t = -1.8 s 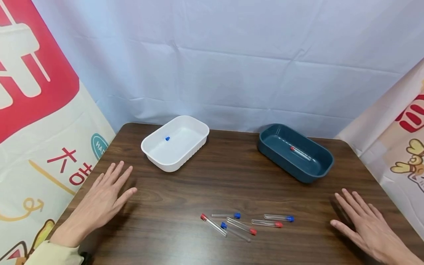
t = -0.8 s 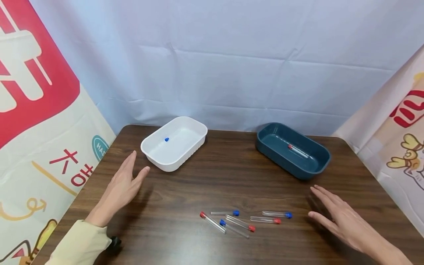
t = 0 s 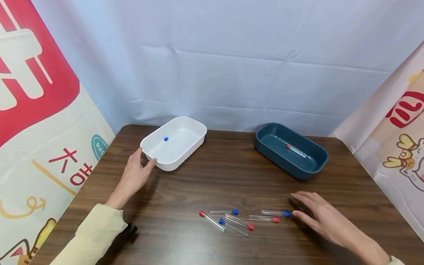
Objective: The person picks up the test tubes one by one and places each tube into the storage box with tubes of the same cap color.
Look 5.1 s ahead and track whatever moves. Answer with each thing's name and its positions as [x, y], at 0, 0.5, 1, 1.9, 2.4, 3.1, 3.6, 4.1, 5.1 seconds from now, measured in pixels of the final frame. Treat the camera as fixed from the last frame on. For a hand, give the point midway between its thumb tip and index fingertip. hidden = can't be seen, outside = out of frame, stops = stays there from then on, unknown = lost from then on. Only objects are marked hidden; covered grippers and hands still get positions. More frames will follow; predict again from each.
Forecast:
white plastic storage box: [174, 143] [174, 143] [174, 143] [174, 143] [174, 143] [177, 144] [179, 145] [181, 148] [185, 153]
blue-capped test tube: [276, 213] [276, 213] [275, 212] [273, 207] [272, 202] [274, 200] [276, 199] [276, 197] [274, 192]
right hand: [295, 203] [289, 206] [286, 208] [284, 208] [284, 207] [285, 205] [286, 204] [287, 203] [280, 197]

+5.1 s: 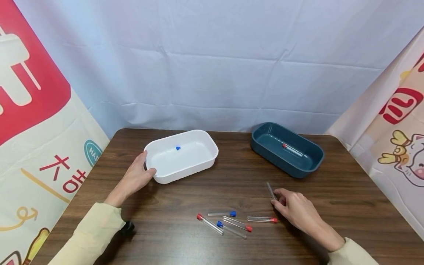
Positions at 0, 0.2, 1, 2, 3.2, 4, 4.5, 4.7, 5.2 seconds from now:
white plastic storage box: [181, 156] [183, 157] [191, 164] stops
blue-capped test tube: [272, 192] [271, 191] [269, 190] [266, 191] [268, 191] [266, 190] [252, 171] [243, 164] [219, 155]
left hand: [155, 159] [156, 159] [161, 162] [162, 161] [162, 161] [164, 162] stops
right hand: [278, 197] [277, 196] [274, 195] [271, 191] [269, 191] [267, 188] [253, 172] [245, 166] [221, 157]

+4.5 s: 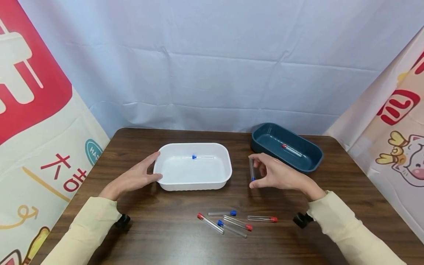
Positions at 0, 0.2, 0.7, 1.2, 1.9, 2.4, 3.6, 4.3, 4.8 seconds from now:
blue-capped test tube: [252, 170] [244, 164] [219, 155] [201, 154] [183, 160] [177, 161] [177, 169] stops
right hand: [253, 171] [245, 165] [222, 157] [202, 156] [185, 160] [180, 160] [197, 157] [218, 162] [233, 171]

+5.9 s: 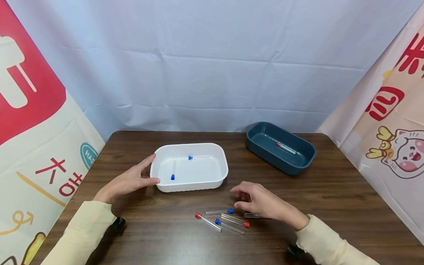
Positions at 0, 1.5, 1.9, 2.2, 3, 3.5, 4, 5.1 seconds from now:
blue-capped test tube: [220, 212] [219, 211] [219, 210] [221, 207] [231, 199] [236, 196] [241, 192] [247, 188]
right hand: [237, 199] [231, 207] [232, 208] [234, 206] [244, 199] [249, 198] [252, 196] [253, 193]

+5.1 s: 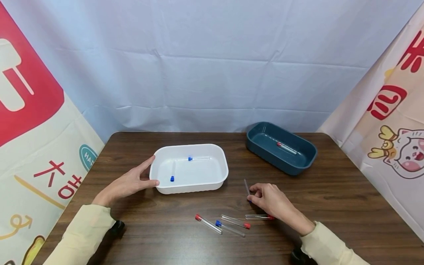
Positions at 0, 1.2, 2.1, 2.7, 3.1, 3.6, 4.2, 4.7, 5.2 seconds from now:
blue-capped test tube: [247, 189] [243, 191] [244, 191] [243, 191] [244, 191] [246, 189] [244, 182] [239, 174] [227, 165]
right hand: [253, 194] [251, 191] [248, 190] [247, 190] [247, 191] [249, 190] [247, 183] [242, 174] [230, 165]

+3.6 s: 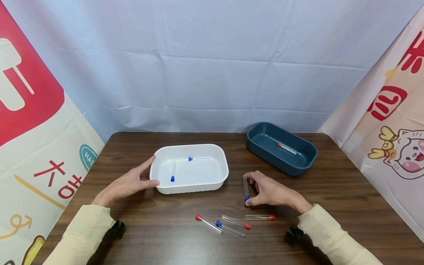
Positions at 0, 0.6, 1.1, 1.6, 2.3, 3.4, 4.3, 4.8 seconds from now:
blue-capped test tube: [246, 189] [244, 182] [240, 174] [227, 165] [201, 158] [186, 161] [187, 170] [187, 170]
right hand: [249, 190] [247, 183] [242, 175] [230, 166] [204, 160] [189, 160] [197, 157] [207, 162]

